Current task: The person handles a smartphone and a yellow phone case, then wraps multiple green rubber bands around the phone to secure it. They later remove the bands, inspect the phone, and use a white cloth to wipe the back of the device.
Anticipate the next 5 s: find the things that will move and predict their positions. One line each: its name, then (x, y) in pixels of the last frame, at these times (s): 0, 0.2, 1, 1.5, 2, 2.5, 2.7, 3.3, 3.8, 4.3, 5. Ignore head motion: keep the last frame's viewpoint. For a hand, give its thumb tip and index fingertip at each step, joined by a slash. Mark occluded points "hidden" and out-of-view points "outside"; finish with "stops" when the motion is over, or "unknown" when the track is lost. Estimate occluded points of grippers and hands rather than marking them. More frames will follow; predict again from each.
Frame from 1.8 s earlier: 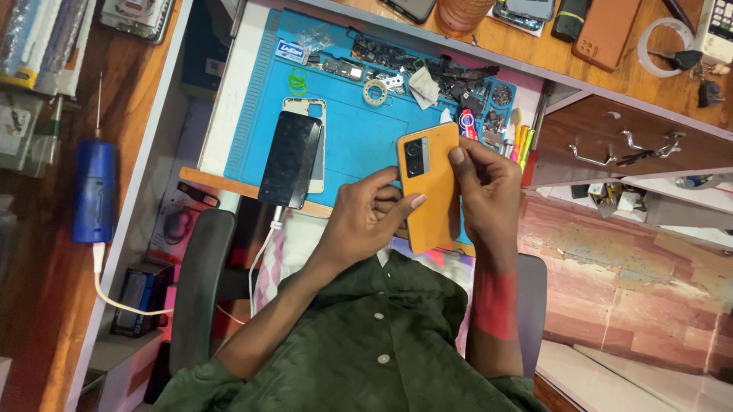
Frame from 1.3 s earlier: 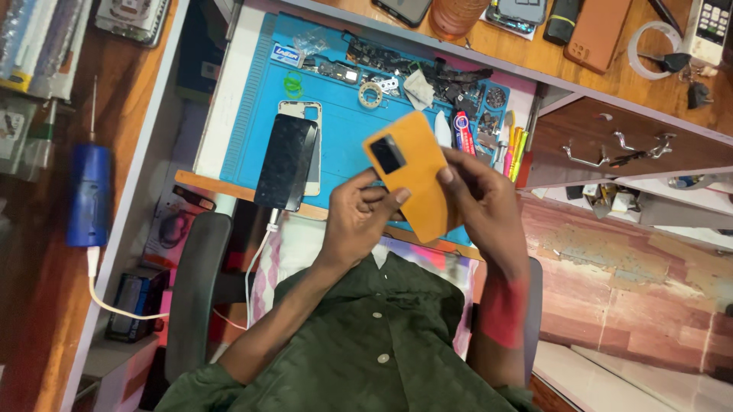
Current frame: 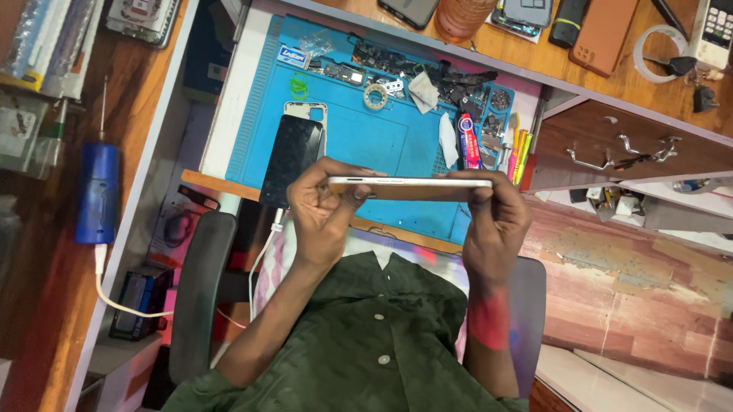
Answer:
yellow-backed smartphone: (410, 188) (420, 190) (419, 197) (410, 198) (405, 196) (400, 199) (402, 199) (387, 194) (399, 191) (399, 202) (295, 194)
left hand: (369, 185)/(363, 177) (384, 192)/(381, 179) (405, 187)/(407, 175) (388, 184)/(400, 176) (383, 176)/(396, 176) (379, 182)/(390, 175) (382, 182)/(395, 175) (365, 175)/(379, 171) (379, 190)/(381, 169) (384, 207)/(383, 183) (251, 164)/(308, 143)
right hand: (482, 184)/(459, 178) (487, 179)/(471, 176) (463, 189)/(457, 162) (436, 180)/(435, 152) (420, 189)/(435, 135) (409, 208)/(426, 141) (405, 219)/(427, 146) (402, 202)/(410, 154) (416, 187)/(407, 179) (448, 181)/(426, 170) (388, 182)/(392, 169)

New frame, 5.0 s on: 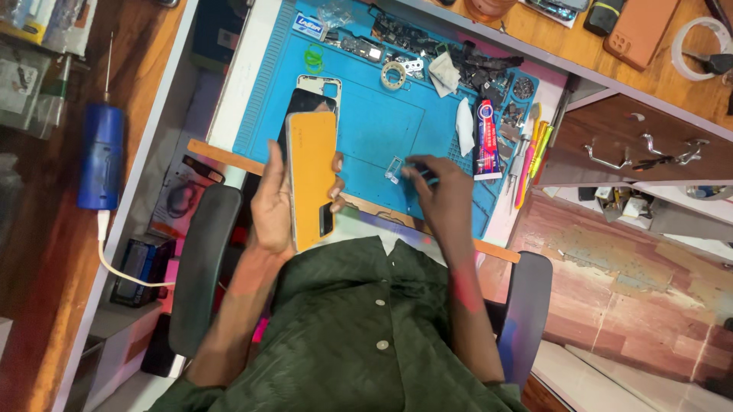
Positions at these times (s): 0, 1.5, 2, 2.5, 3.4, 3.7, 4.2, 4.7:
yellow-backed smartphone: (312, 179) (341, 193) (341, 193) (341, 199) (348, 201) (349, 198) (360, 199) (363, 199)
SIM card tray: (394, 169) (378, 179) (379, 176) (385, 185) (397, 185) (400, 185) (419, 187) (421, 186)
small white SIM card: hidden hidden hidden (415, 174) (437, 164) (442, 169) (438, 179) (441, 179)
left hand: (269, 145)/(328, 126) (365, 180)/(359, 191) (365, 181)/(361, 188) (369, 192)/(364, 196) (380, 197)/(373, 201) (382, 196)/(375, 200) (392, 195)/(386, 200) (395, 193)/(393, 200)
right hand: (405, 171)/(410, 159) (394, 178)/(410, 144) (393, 183)/(401, 181) (423, 173)/(423, 168) (454, 169)/(441, 152) (447, 175)/(446, 158) (444, 183)/(442, 168) (446, 183)/(446, 168)

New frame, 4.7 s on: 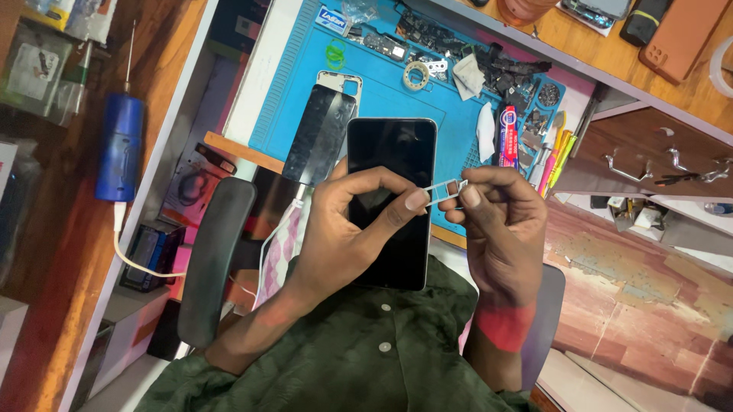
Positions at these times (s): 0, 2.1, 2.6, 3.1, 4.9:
yellow-backed smartphone: (389, 204) (371, 200) (368, 208) (356, 206) (375, 195)
small white SIM card: (463, 185) (399, 176) (399, 176) (399, 176) hidden
left hand: (423, 200)/(419, 206) (394, 184)/(394, 190) (389, 194)/(389, 196) (377, 188)/(376, 191) (393, 188)/(393, 177)

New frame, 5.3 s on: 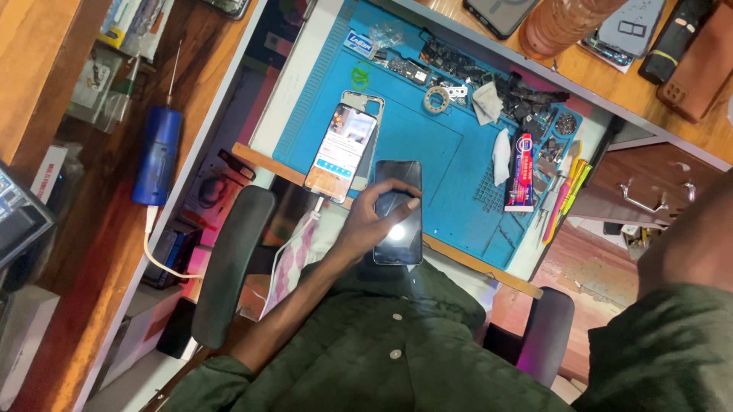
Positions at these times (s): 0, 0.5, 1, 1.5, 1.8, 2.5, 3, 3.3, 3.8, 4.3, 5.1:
yellow-backed smartphone: (399, 213) (397, 212) (403, 212) (440, 205) (464, 212) (451, 245) (443, 256) (444, 225) (417, 206) (433, 239) (413, 235)
bunch of green rubber bands: (360, 78) (360, 78) (360, 78) (360, 78) (360, 78) (360, 78) (360, 78) (360, 78) (360, 78) (384, 109) (431, 168)
left hand: (418, 207)/(416, 198) (418, 205)/(416, 198) (424, 207)/(422, 183) (435, 184)/(411, 134) (421, 190)/(437, 164) (421, 237)/(430, 229) (436, 280)/(459, 249) (442, 252)/(449, 240) (428, 221)/(432, 216) (426, 263)/(443, 256) (416, 258)/(426, 246)

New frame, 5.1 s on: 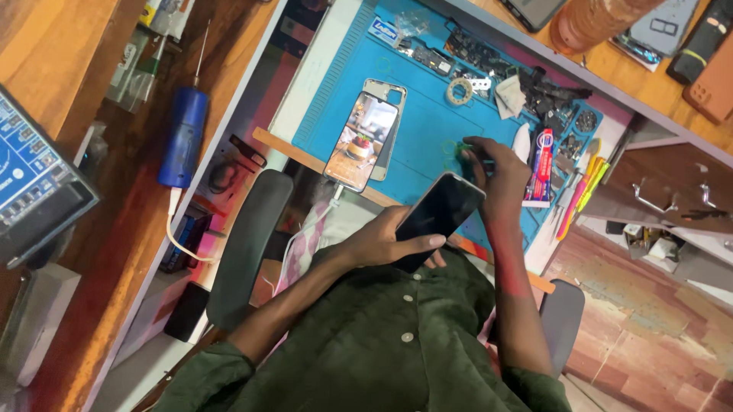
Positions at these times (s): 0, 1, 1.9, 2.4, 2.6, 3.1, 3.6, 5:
yellow-backed smartphone: (436, 220) (436, 205) (437, 145) (449, 142) (455, 144) (461, 168) (492, 228) (485, 301)
bunch of green rubber bands: (457, 153) (469, 164) stops
green rubber band: hidden (475, 182) (491, 174) (475, 171) (473, 180) (532, 199) (549, 221) (519, 262)
left hand: (439, 242)/(448, 231) (444, 220)/(434, 172) (462, 169)/(459, 157) (473, 168)/(462, 167) (472, 177)/(462, 173) (460, 188)/(451, 122) (481, 262)/(515, 212) (484, 306)/(531, 276)
right hand: (467, 152)/(470, 138) (482, 170)/(485, 169) (498, 171)/(493, 173) (481, 169)/(477, 172) (484, 174)/(473, 178) (522, 225)/(528, 180) (499, 267)/(539, 173) (468, 235)/(467, 226)

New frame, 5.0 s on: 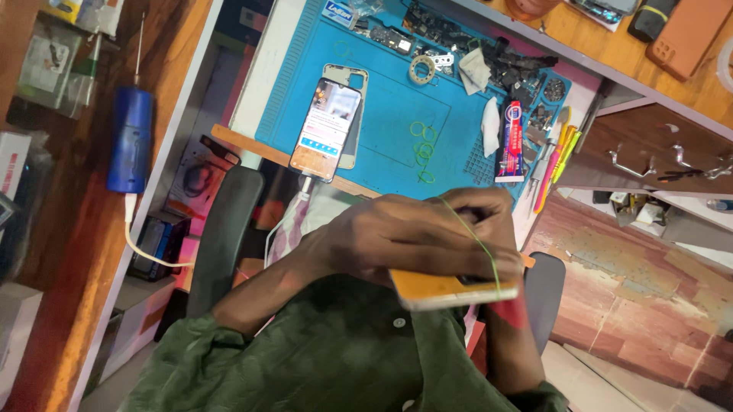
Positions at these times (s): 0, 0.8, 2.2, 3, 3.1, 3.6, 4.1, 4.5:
yellow-backed smartphone: (449, 286) (455, 282) (429, 210) (375, 163) (380, 164) (401, 231) (379, 194) (391, 162)
green rubber band: (479, 243) (489, 242) (459, 207) (389, 149) (393, 151) (389, 224) (367, 184) (379, 137)
left hand: (436, 292)/(478, 255) (447, 254)/(496, 257) (443, 223)/(431, 205) (351, 131)/(368, 124) (294, 154)/(329, 129) (409, 229)/(422, 186) (397, 190)/(361, 122) (421, 168)/(416, 170)
right hand: (434, 221)/(434, 212) (498, 276)/(544, 254) (471, 216)/(491, 184) (426, 210)/(417, 192) (440, 204)/(432, 189) (455, 153)/(433, 160) (426, 131)/(432, 131) (444, 169)/(434, 174)

